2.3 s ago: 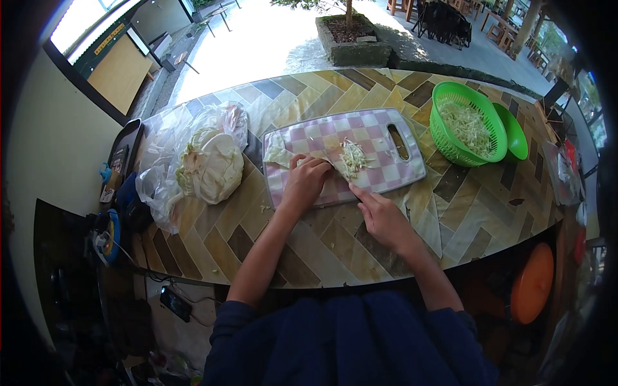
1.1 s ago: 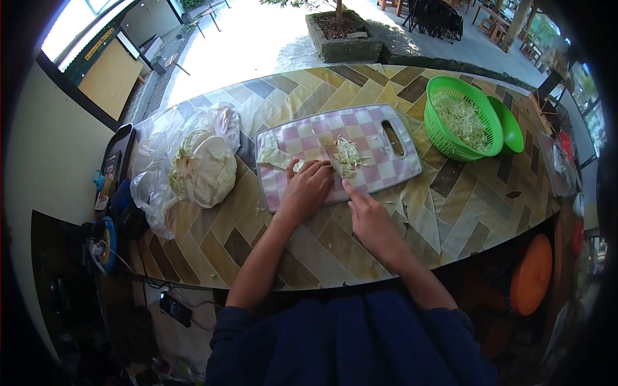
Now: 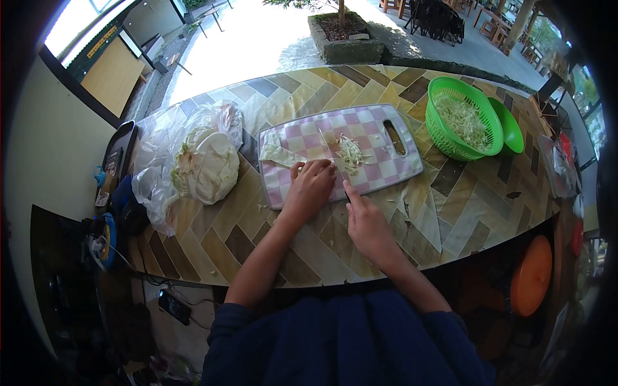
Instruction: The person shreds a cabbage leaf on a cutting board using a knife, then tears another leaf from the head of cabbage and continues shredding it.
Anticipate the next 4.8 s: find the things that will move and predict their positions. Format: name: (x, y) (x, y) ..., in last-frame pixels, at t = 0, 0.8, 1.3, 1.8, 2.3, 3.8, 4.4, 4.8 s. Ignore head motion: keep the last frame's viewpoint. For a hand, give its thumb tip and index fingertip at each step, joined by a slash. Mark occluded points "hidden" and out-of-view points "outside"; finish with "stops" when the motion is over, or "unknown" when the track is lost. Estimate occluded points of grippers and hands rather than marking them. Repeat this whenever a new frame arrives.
small folded cabbage leaf piece: (317, 165) (319, 166) (312, 165) (305, 166) stops

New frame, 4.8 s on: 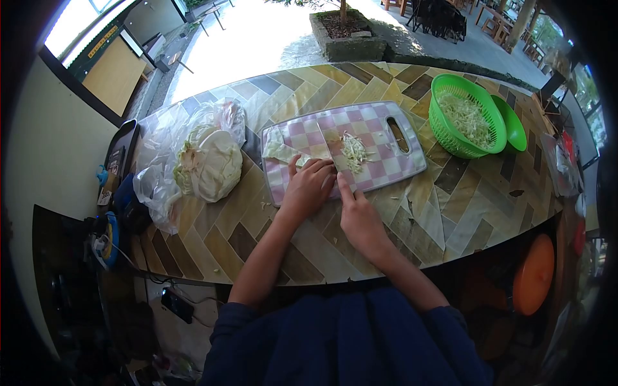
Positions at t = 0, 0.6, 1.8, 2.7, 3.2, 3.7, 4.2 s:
kitchen knife with wooden handle: (336, 168) (343, 164) (334, 163) (332, 166) (357, 171) (370, 173) (369, 181)
left hand: (332, 178)/(333, 170) (331, 177)/(333, 168) (328, 176)/(330, 169) (328, 175)/(330, 171) (339, 159)/(337, 154) (355, 153)/(337, 126) (367, 159)/(350, 118)
right hand: (346, 205)/(342, 175) (352, 194)/(349, 168) (346, 195)/(342, 169) (343, 196)/(338, 172) (370, 199)/(367, 173) (387, 208)/(383, 185) (386, 212)/(380, 190)

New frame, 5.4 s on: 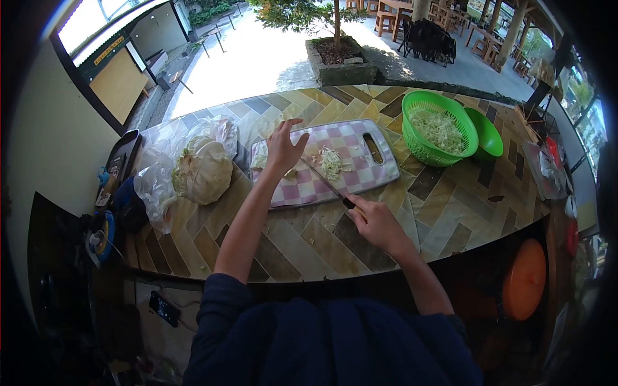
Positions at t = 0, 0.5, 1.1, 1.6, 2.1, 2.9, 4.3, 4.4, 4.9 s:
kitchen knife with wooden handle: (333, 189) (337, 188) (350, 174) (373, 167) (364, 175) (369, 165) stops
left hand: (306, 136)/(300, 120) (301, 154)/(298, 135) (316, 166)/(312, 142) (329, 171)/(325, 145) (329, 179)/(317, 154) (335, 182)/(321, 155) (278, 167)/(263, 144) (283, 170)/(270, 146) (273, 166)/(268, 154)
right hand: (352, 212)/(348, 193) (355, 212)/(352, 195) (367, 198)/(368, 184) (383, 191)/(386, 178) (379, 196)/(380, 183) (377, 192)/(379, 174) (290, 164)/(288, 165) (290, 165)/(286, 166) (308, 171)/(311, 164)

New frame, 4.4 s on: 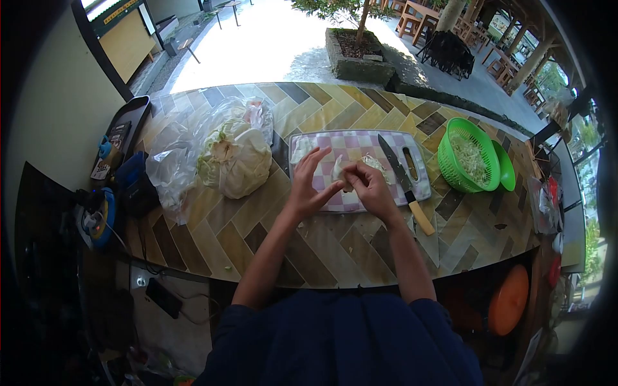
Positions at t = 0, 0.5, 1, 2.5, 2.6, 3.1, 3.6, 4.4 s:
kitchen knife with wooden handle: (404, 180) (404, 180) (404, 180) (378, 194) (375, 194) (381, 193) (368, 196) (373, 191)
long cabbage leaf strip: (340, 170) (338, 181) (343, 179) (390, 182) (387, 184) (381, 175) (368, 172) (370, 173)
left hand: (341, 179)/(330, 150) (326, 170)/(317, 154) (324, 167)/(321, 159) (344, 188)/(346, 166) (347, 191)/(350, 170) (358, 197)/(360, 175) (357, 201)/(354, 178) (354, 187)/(355, 179)
right hand: (347, 174)/(341, 173) (361, 181)/(363, 174) (369, 183)/(373, 172) (385, 211)/(385, 199) (382, 211)/(382, 198) (385, 211)/(385, 195) (370, 224)/(373, 199) (375, 218)/(377, 194)

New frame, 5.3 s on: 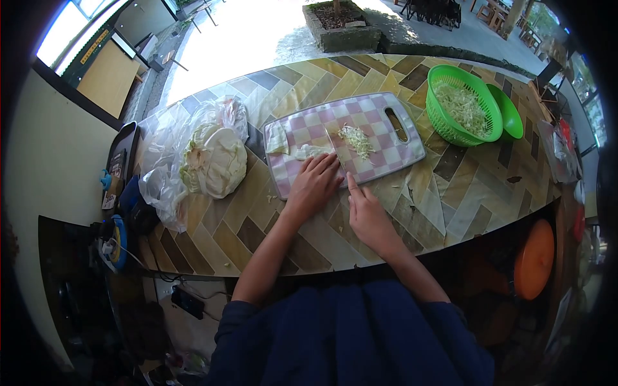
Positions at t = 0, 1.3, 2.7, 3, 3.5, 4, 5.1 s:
kitchen knife with wooden handle: (345, 171) (355, 163) (359, 160) (357, 163) (358, 158) (356, 163) (360, 158)
left hand: (340, 179)/(337, 160) (342, 177)/(338, 158) (346, 170)/(340, 149) (347, 170)/(343, 152) (346, 168)/(342, 154) (346, 169)/(343, 154) (329, 161)/(326, 154)
right hand: (350, 199)/(350, 172) (361, 187)/(358, 161) (369, 183)/(363, 160) (368, 186)/(362, 163) (365, 178)/(360, 155) (368, 188)/(361, 165) (368, 181)/(364, 157)

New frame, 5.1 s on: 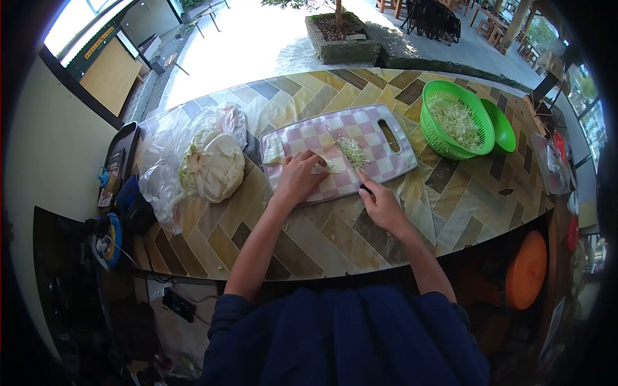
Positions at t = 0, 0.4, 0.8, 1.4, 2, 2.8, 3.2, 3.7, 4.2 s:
kitchen knife with wooden handle: (354, 169) (353, 172) (355, 171) (346, 180) (342, 180) (349, 174) (339, 176) (331, 168) (340, 170)
long cabbage leaf strip: (318, 167) (317, 165) (313, 151) (311, 160) (310, 161) (311, 161) (307, 160) stops
left hand: (324, 171)/(321, 164) (328, 172)/(326, 167) (321, 149)/(318, 145) (332, 182)/(329, 168) (334, 183)/(329, 165) (333, 182)/(325, 159) (335, 182)/(326, 162) (332, 184)/(325, 162) (331, 185)/(324, 163)
right hand: (361, 191)/(358, 168) (360, 196)/(357, 173) (363, 194)/(360, 171) (352, 202)/(350, 178) (351, 205)/(347, 180) (355, 198)/(352, 174) (346, 201)/(342, 175) (337, 194)/(334, 169) (347, 196)/(345, 170)

